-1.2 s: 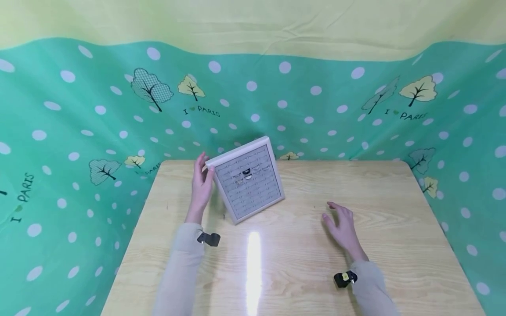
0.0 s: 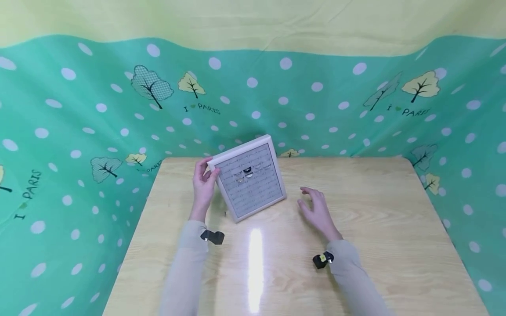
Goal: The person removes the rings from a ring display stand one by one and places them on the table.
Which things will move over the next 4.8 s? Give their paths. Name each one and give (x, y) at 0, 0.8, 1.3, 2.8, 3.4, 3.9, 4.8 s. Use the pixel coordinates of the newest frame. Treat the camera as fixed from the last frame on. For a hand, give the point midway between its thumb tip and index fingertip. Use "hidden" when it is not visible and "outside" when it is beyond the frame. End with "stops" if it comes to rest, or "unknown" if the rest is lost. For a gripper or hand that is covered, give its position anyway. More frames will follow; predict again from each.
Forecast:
thin silver ring: (266, 168) (266, 168) (266, 168) (266, 169) (268, 173) (274, 180) (290, 188)
right hand: (299, 195) (281, 179) (273, 171) (265, 172) (268, 176) (274, 181) (289, 190)

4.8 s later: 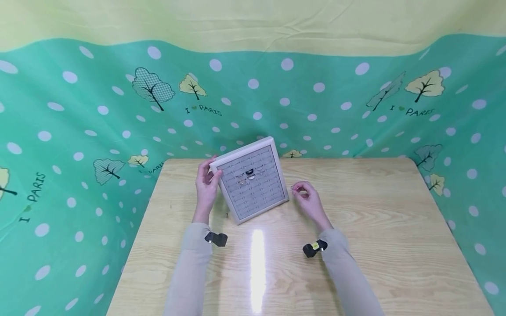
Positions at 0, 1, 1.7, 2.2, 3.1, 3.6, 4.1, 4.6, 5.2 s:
thin silver ring: (292, 190) (312, 194) (319, 198) (318, 203) stops
right hand: (291, 191) (313, 198) (319, 200) (318, 205) (317, 208) (317, 208) (320, 204) (318, 193) (300, 186)

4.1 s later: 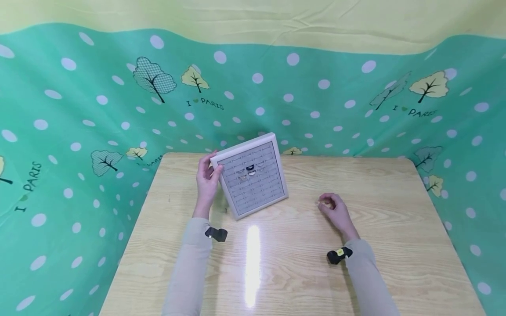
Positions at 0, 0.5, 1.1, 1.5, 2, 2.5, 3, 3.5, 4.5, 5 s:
right hand: (319, 202) (319, 191) (301, 184) (290, 179) (284, 175) (276, 172) (268, 169) (261, 166) (257, 167) (258, 170)

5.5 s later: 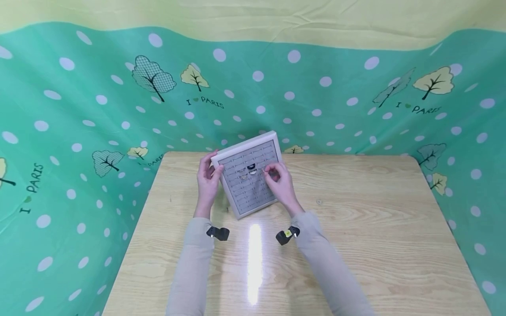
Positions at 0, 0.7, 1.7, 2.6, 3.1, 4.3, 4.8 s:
thin silver ring: (264, 170) (280, 173) (308, 183) (327, 200) stops
right hand: (262, 173) (279, 175) (308, 186) (327, 202) stops

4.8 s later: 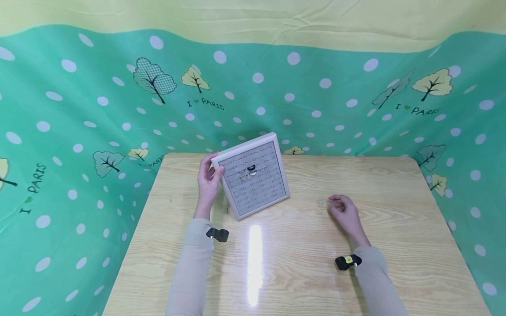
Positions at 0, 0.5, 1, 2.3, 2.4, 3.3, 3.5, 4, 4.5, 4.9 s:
thin silver ring: (263, 170) (263, 170) (263, 170) (263, 170) (263, 170) (262, 170) (262, 169) (262, 172) (266, 176) (271, 180)
right hand: (328, 203) (316, 202) (310, 189) (266, 177) (266, 175) (261, 172) (261, 172) (261, 175) (264, 178) (270, 181)

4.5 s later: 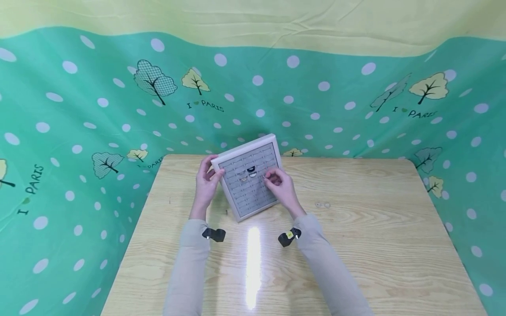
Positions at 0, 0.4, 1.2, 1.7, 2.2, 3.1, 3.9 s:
thin silver ring: (265, 177) (271, 181) (287, 187) (304, 192) (319, 197) (335, 204) (334, 205)
right hand: (263, 179) (269, 182) (288, 188) (305, 193) (320, 199) (336, 206) (335, 208)

